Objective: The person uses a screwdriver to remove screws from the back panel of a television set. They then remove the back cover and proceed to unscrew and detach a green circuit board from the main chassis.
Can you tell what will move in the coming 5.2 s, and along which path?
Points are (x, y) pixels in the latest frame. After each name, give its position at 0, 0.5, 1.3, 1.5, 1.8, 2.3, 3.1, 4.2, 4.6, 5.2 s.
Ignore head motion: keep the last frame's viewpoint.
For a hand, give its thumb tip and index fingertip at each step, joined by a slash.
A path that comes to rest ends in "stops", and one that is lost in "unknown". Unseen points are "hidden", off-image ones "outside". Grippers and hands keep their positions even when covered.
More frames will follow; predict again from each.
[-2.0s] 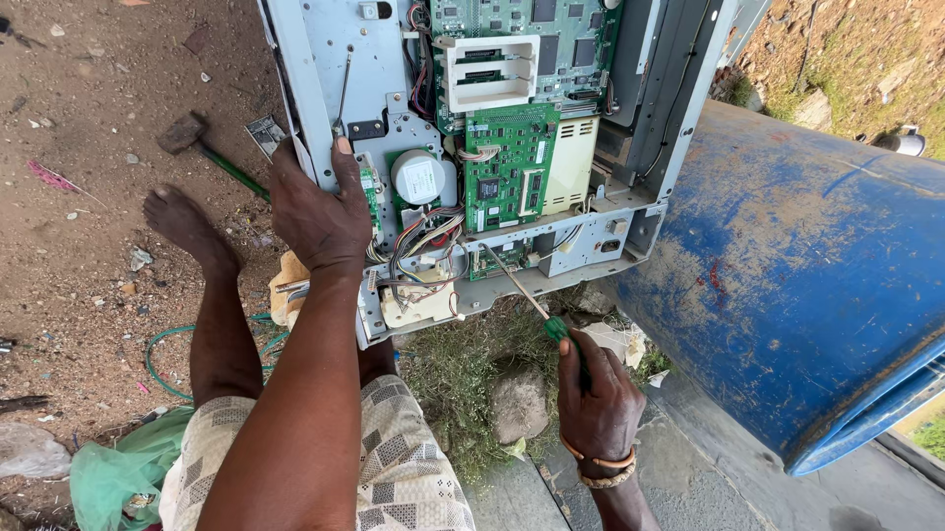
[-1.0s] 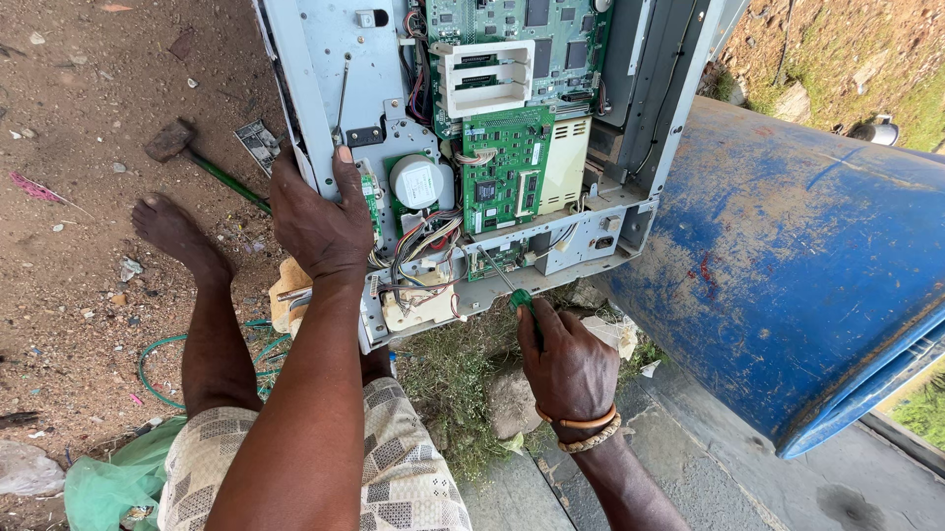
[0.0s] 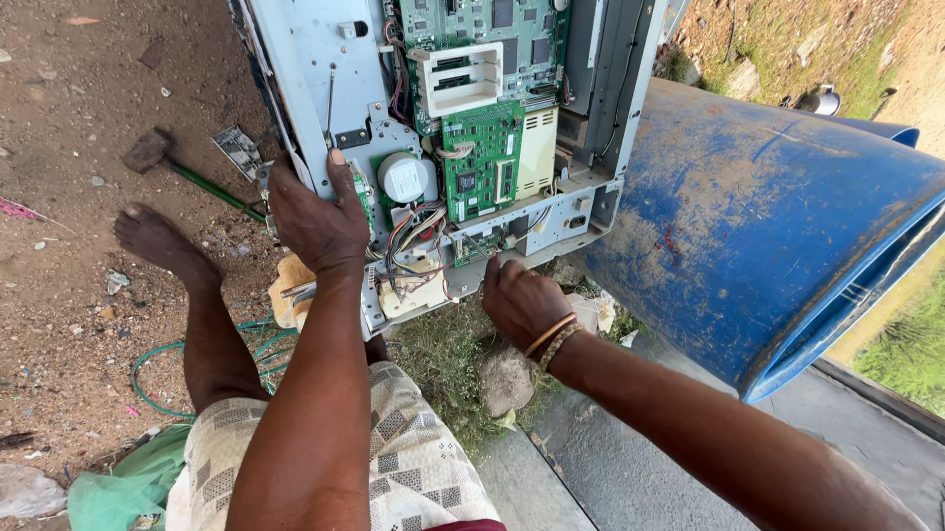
green-handled screwdriver: (498, 264) (504, 283) stops
right hand: (505, 303)/(508, 296) (504, 303)/(503, 273) (527, 312)/(515, 298) (518, 318)/(528, 312) (511, 328)/(524, 310) (499, 338)/(532, 289) (521, 321)/(514, 305) (525, 317)/(518, 295) (501, 328)/(520, 293) (511, 324)/(529, 300)

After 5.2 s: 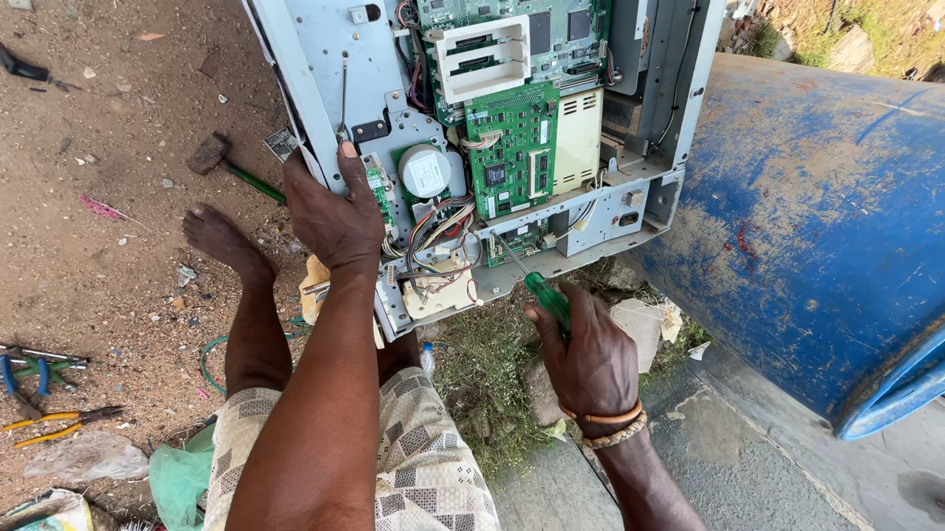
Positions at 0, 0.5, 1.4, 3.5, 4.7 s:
green-handled screwdriver: (532, 279) (532, 278) (624, 225) hidden (628, 196)
right hand: (538, 321)/(560, 293) (522, 321)/(557, 273) (601, 210)/(606, 204) outside (599, 153)/(605, 177)

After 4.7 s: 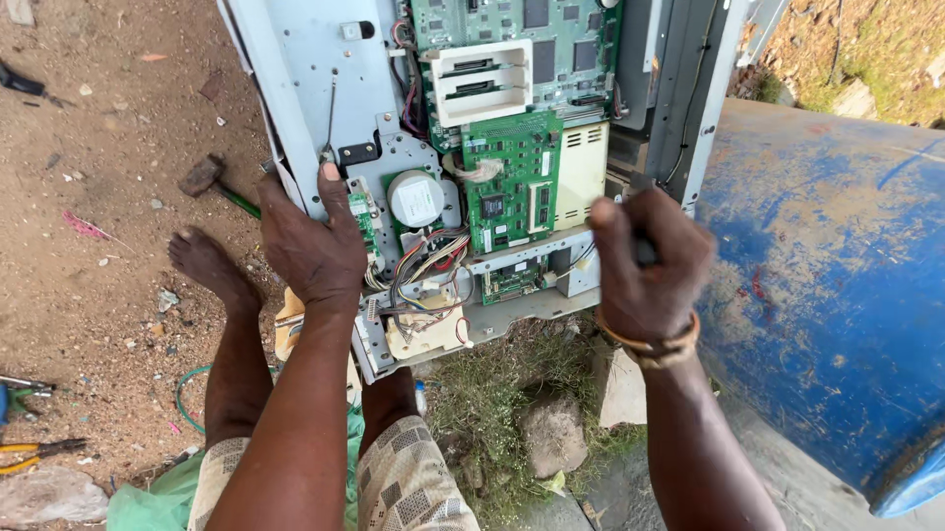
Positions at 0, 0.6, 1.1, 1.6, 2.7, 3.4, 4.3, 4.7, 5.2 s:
green-handled screwdriver: (638, 248) (570, 125) (678, 144) (719, 170) (691, 166) (692, 163) (693, 166) (697, 165) (698, 157)
small green circuit board: (511, 180) (514, 189) (508, 182) (508, 182) (508, 182) (495, 189) (405, 220) (451, 213) (374, 201)
left hand: (327, 172)/(282, 174) (333, 173)/(287, 173) (322, 171)/(276, 173) (426, 187)/(410, 158) (523, 124)/(505, 100) (519, 204)/(525, 199) (382, 292)/(413, 259) (484, 275)/(415, 225) (354, 195)/(350, 190)
right hand: (607, 202)/(612, 225) (523, 132)/(555, 118) (608, 102)/(611, 94) (731, 142)/(730, 142) (704, 139)/(686, 158) stops

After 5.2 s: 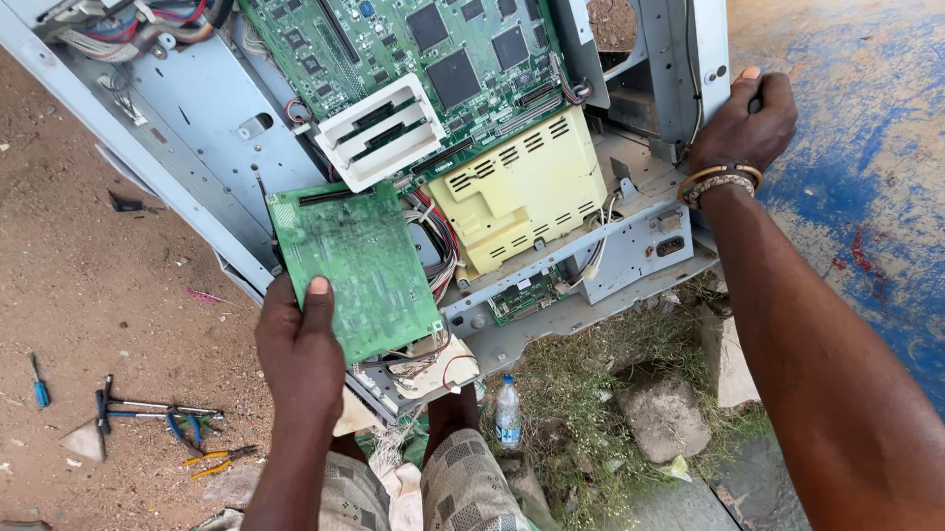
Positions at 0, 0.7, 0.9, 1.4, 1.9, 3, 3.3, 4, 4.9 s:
small green circuit board: (354, 270) (348, 273) (366, 278) (350, 230) (332, 238) (436, 221) (424, 214) (350, 259) (327, 281)
left hand: (318, 281)/(324, 271) (396, 309)/(317, 237) (425, 348)/(412, 275) (358, 259)/(325, 252) (380, 236)/(332, 243) (423, 293)/(403, 267) (432, 239)/(390, 242) (306, 338)/(291, 278) (308, 321)/(286, 300)

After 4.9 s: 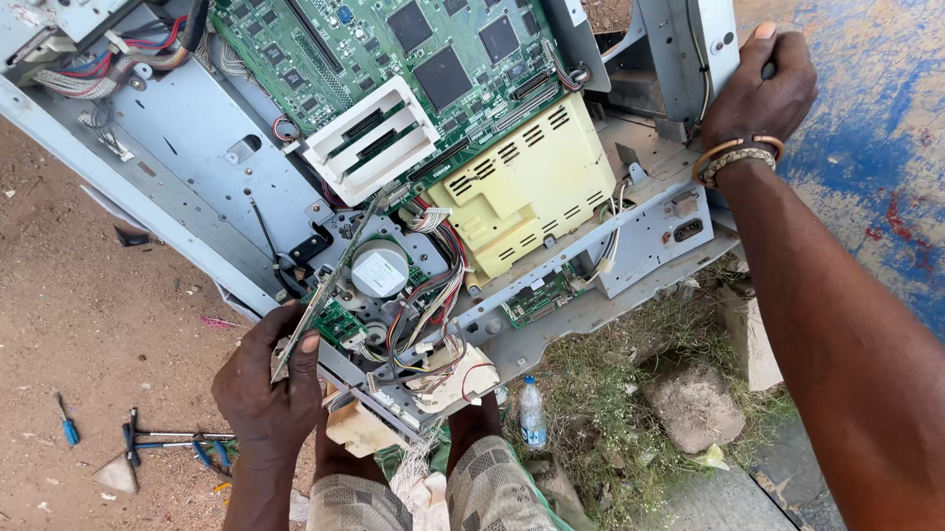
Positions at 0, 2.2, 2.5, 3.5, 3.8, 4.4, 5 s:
green-handled screwdriver: (769, 69) hidden hidden (561, 362) (550, 389) (585, 324) (540, 280)
small green circuit board: (331, 280) (336, 253) (148, 282) outside hidden hidden hidden
left hand: (314, 324)/(290, 304) (307, 302)/(294, 283) (140, 344)/(153, 345) outside (206, 278)/(200, 249) (250, 253)/(205, 244) (263, 249)/(220, 239)

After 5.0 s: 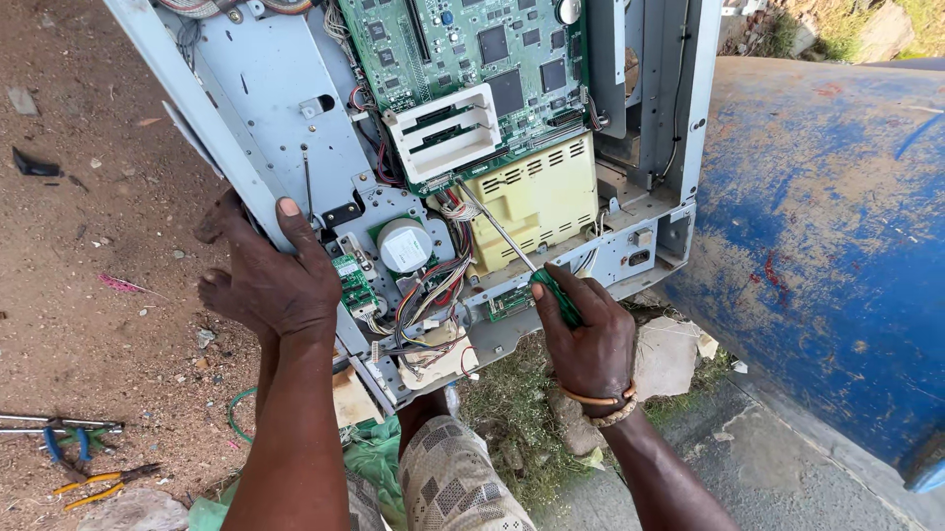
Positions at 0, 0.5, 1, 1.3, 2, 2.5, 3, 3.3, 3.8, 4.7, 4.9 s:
green-handled screwdriver: (533, 270) (532, 273) (532, 260) (508, 232) (503, 238) (510, 213) (513, 230) (516, 233) (522, 219) (498, 226) (512, 237)
right hand: (535, 287)/(548, 265) (535, 288)/(548, 267) (546, 265)/(542, 269) (512, 237)/(513, 247) (507, 247)/(531, 241) (522, 258)/(530, 227) (507, 241)/(523, 223) (522, 261)/(532, 220) (529, 228)/(535, 220) (522, 263)/(527, 226) (537, 266)/(542, 241)

